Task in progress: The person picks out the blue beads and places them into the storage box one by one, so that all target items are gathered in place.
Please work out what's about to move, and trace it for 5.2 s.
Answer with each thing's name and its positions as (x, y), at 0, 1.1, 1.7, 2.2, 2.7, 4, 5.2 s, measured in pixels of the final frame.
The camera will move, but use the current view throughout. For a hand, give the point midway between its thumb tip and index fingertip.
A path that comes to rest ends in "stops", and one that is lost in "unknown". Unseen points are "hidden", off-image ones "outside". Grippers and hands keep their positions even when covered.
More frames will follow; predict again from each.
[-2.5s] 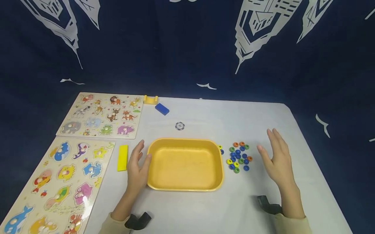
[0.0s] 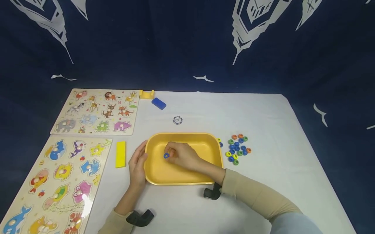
blue ring bead: (245, 153) (245, 153) (245, 153) (246, 153) (236, 141) (166, 159) (166, 159)
right hand: (171, 157) (228, 149) (250, 151) (249, 153) (237, 143) (203, 147) (248, 149)

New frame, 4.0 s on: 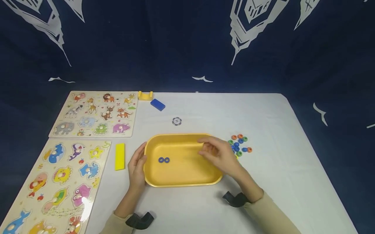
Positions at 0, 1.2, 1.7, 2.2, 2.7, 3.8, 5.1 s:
blue ring bead: hidden (245, 149) (220, 140) (176, 154) (169, 156) stops
blue ring bead: (241, 141) (241, 141) (241, 141) (241, 141) (241, 141) (241, 141) (177, 156)
right hand: (203, 148) (248, 149) (223, 142) (179, 156) (177, 156) (245, 141) (180, 156)

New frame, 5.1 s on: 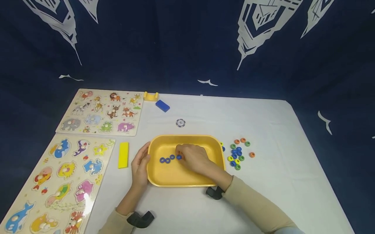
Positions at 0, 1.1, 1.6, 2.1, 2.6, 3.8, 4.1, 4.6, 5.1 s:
blue ring bead: (239, 149) (239, 149) (239, 149) (239, 149) (211, 143) (182, 161) stops
right hand: (183, 157) (245, 143) (246, 149) (245, 149) (213, 144) (221, 144) (250, 145) (245, 150) (244, 149)

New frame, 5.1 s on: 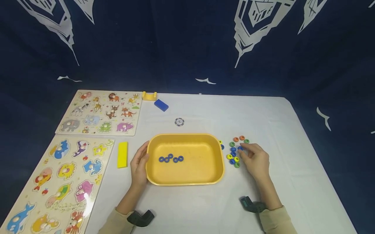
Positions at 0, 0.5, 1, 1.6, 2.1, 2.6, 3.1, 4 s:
blue ring bead: (240, 148) (203, 142) (184, 155) (177, 157) stops
blue ring bead: (233, 150) (233, 150) (233, 150) (233, 150) (233, 150) (232, 149) (228, 140) (182, 155)
right hand: (243, 147) (207, 143) (186, 155) (210, 142) (242, 143) (236, 147) (231, 140) (186, 155)

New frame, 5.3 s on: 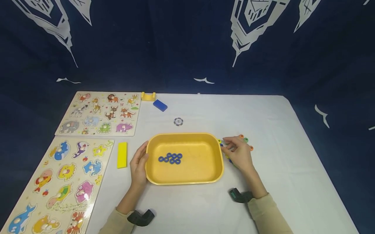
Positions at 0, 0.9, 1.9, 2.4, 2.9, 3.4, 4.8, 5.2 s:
blue ring bead: (221, 145) (223, 138) (177, 154) stops
blue ring bead: (233, 153) (233, 153) (233, 153) (233, 153) (233, 153) (235, 153) (180, 157) (180, 157)
right hand: (226, 144) (226, 140) (183, 157) (230, 143) (242, 149) (238, 152) (185, 156) (220, 147)

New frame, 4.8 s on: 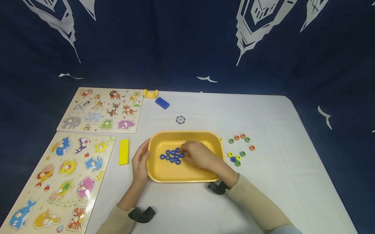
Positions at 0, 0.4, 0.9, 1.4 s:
right hand: (187, 154) (223, 146) (241, 156) (237, 161)

